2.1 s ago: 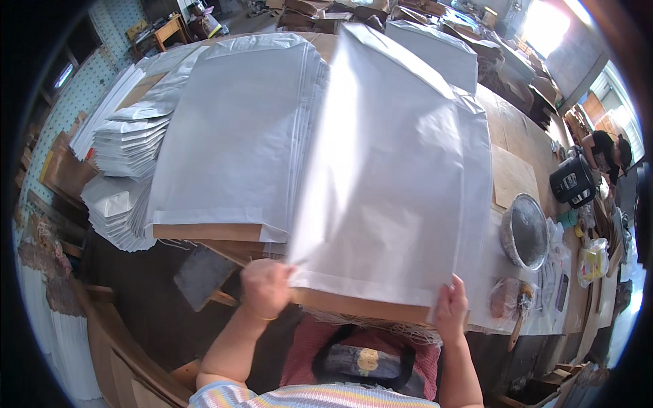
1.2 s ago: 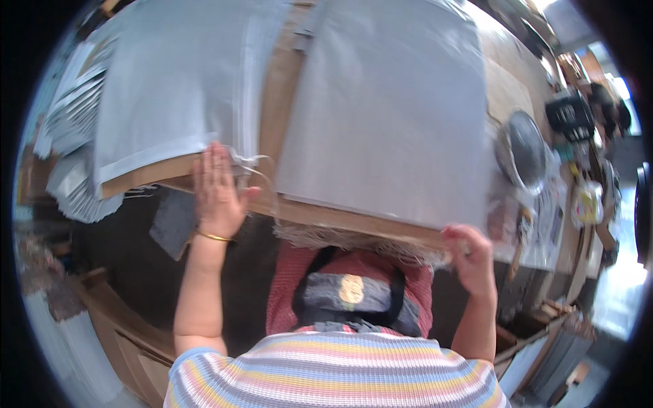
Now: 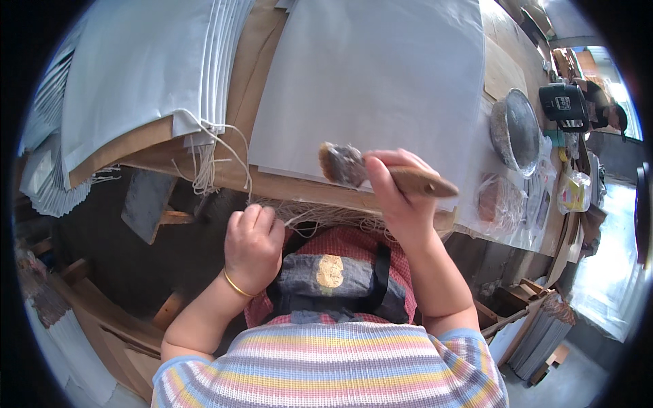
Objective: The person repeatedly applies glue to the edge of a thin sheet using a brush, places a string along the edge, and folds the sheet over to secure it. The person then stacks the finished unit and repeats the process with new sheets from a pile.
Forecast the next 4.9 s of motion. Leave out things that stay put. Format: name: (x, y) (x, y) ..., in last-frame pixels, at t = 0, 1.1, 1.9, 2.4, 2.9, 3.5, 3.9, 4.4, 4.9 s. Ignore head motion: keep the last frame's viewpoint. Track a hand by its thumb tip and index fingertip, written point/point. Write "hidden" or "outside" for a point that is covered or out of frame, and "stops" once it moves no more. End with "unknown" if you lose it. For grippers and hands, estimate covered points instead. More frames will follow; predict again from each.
white paper bag sheet: (372, 87) (372, 87) (372, 87) (372, 87) (372, 87) (372, 95) (379, 93) (385, 80) (380, 41)
wooden-handled glue brush: (386, 173) (528, 210) (517, 222) stops
white string: (296, 218) (309, 204) (385, 196) (365, 166) (363, 165) hidden hidden hidden hidden
left hand: (276, 232)/(277, 229) (279, 205)/(274, 207) (203, 157)/(197, 161) (247, 148)/(242, 138) (285, 176)/(294, 151) (269, 140)/(266, 142) (334, 206)/(326, 141) (286, 167)/(267, 119) (263, 158)/(243, 175)
right hand: (371, 161)/(369, 162) (523, 217)/(528, 205) (470, 227)/(470, 221) (435, 195)/(446, 193) (426, 195)/(427, 187) (427, 168)/(433, 167) (343, 199)/(372, 148) (450, 182)/(460, 175) (447, 192)/(452, 173)

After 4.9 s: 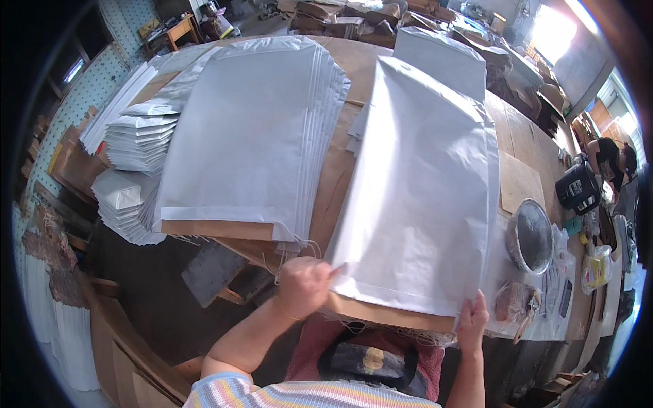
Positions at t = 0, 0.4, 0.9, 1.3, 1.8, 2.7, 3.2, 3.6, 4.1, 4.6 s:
white paper bag sheet: (418, 189) (242, 137) (247, 133) stops
wooden-handled glue brush: (527, 316) (527, 316) (528, 314) (553, 303) (550, 253) (406, 282) (411, 274) (475, 288) (521, 318) (523, 316)
white string: hidden hidden hidden hidden hidden hidden (366, 301) (362, 304) (373, 310) (407, 328)
left hand: (335, 269)/(318, 277) (158, 200)/(159, 213) (266, 242)/(261, 233) (364, 294)/(372, 276) (344, 323)/(347, 319) (331, 300)/(332, 298) (338, 293)/(341, 289) (334, 289)/(336, 284) (338, 306)/(339, 306) (305, 281)/(306, 283)
right hand: (466, 299)/(471, 284) (315, 219)/(311, 198) (532, 319)/(531, 304) (549, 301)/(552, 301) (552, 240)/(548, 254) (397, 285)/(401, 279) (405, 273)/(407, 274) (471, 284)/(473, 288) (518, 331)/(520, 318) (468, 347)/(469, 339)

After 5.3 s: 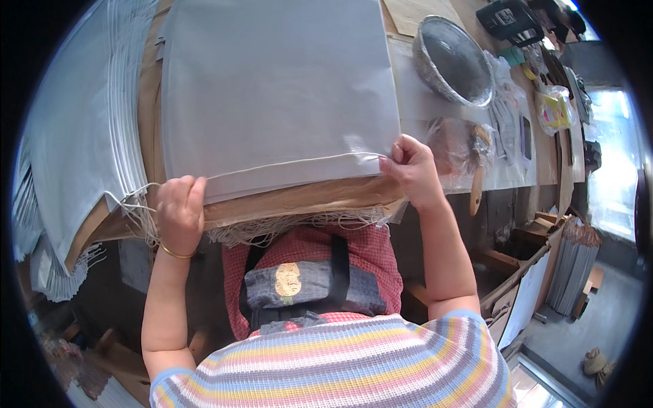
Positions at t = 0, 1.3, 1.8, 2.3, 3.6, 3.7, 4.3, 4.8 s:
white paper bag sheet: (278, 92) (274, 90) (270, 69) (204, 42) (69, 132) stops
wooden-handled glue brush: (479, 168) (479, 168) (479, 168) (479, 168) (493, 184) (489, 189) (298, 150) (419, 141)
left hand: (202, 194)/(204, 174) (267, 191)/(246, 152) (202, 174)/(180, 148) (155, 204)/(156, 223) (266, 238)/(267, 230) (264, 242)/(265, 236) (227, 215)/(226, 211) (215, 218)/(212, 215)
right hand: (384, 166)/(391, 155) (309, 169)/(313, 126) (382, 144)/(399, 125) (363, 144)/(358, 132) (491, 180)/(496, 184) (488, 182)/(495, 192) (285, 142)/(301, 153) (427, 121)/(423, 127)

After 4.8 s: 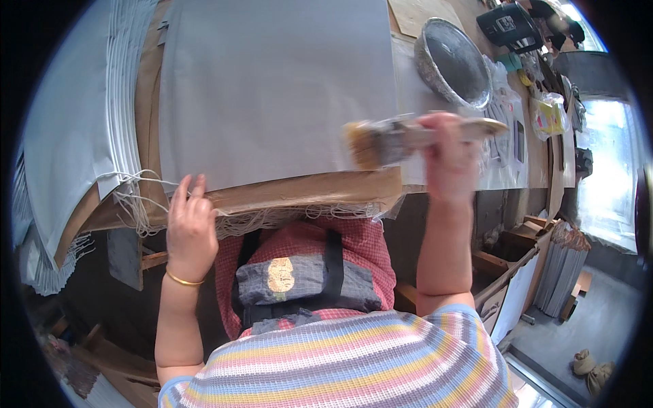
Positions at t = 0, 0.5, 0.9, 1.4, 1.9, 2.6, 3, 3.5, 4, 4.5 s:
white paper bag sheet: (278, 87) (278, 87) (278, 87) (278, 87) (278, 87) (278, 87) (277, 81) (278, 78) (285, 68) (149, 60)
wooden-handled glue brush: (420, 137) (481, 164) stops
white string: (233, 214) (287, 273) (285, 232) (280, 156) (291, 157) (282, 159) hidden hidden hidden hidden
left hand: (207, 210)/(205, 207) (231, 342)/(228, 338) (122, 237)/(124, 242) (151, 180)/(150, 182) (202, 193)/(205, 178) (222, 196)/(218, 170) (205, 165)/(198, 166) (261, 205)/(224, 144) (195, 181)/(173, 166) (94, 226)/(99, 238)
right hand: (429, 118)/(423, 123) (432, 200)/(418, 176) (423, 228)/(416, 215) (391, 151)/(394, 147) (378, 165)/(398, 159) (374, 164)/(369, 155) (362, 141)/(367, 139) (309, 178)/(335, 127) (430, 170)/(426, 135) (295, 130)/(293, 110)

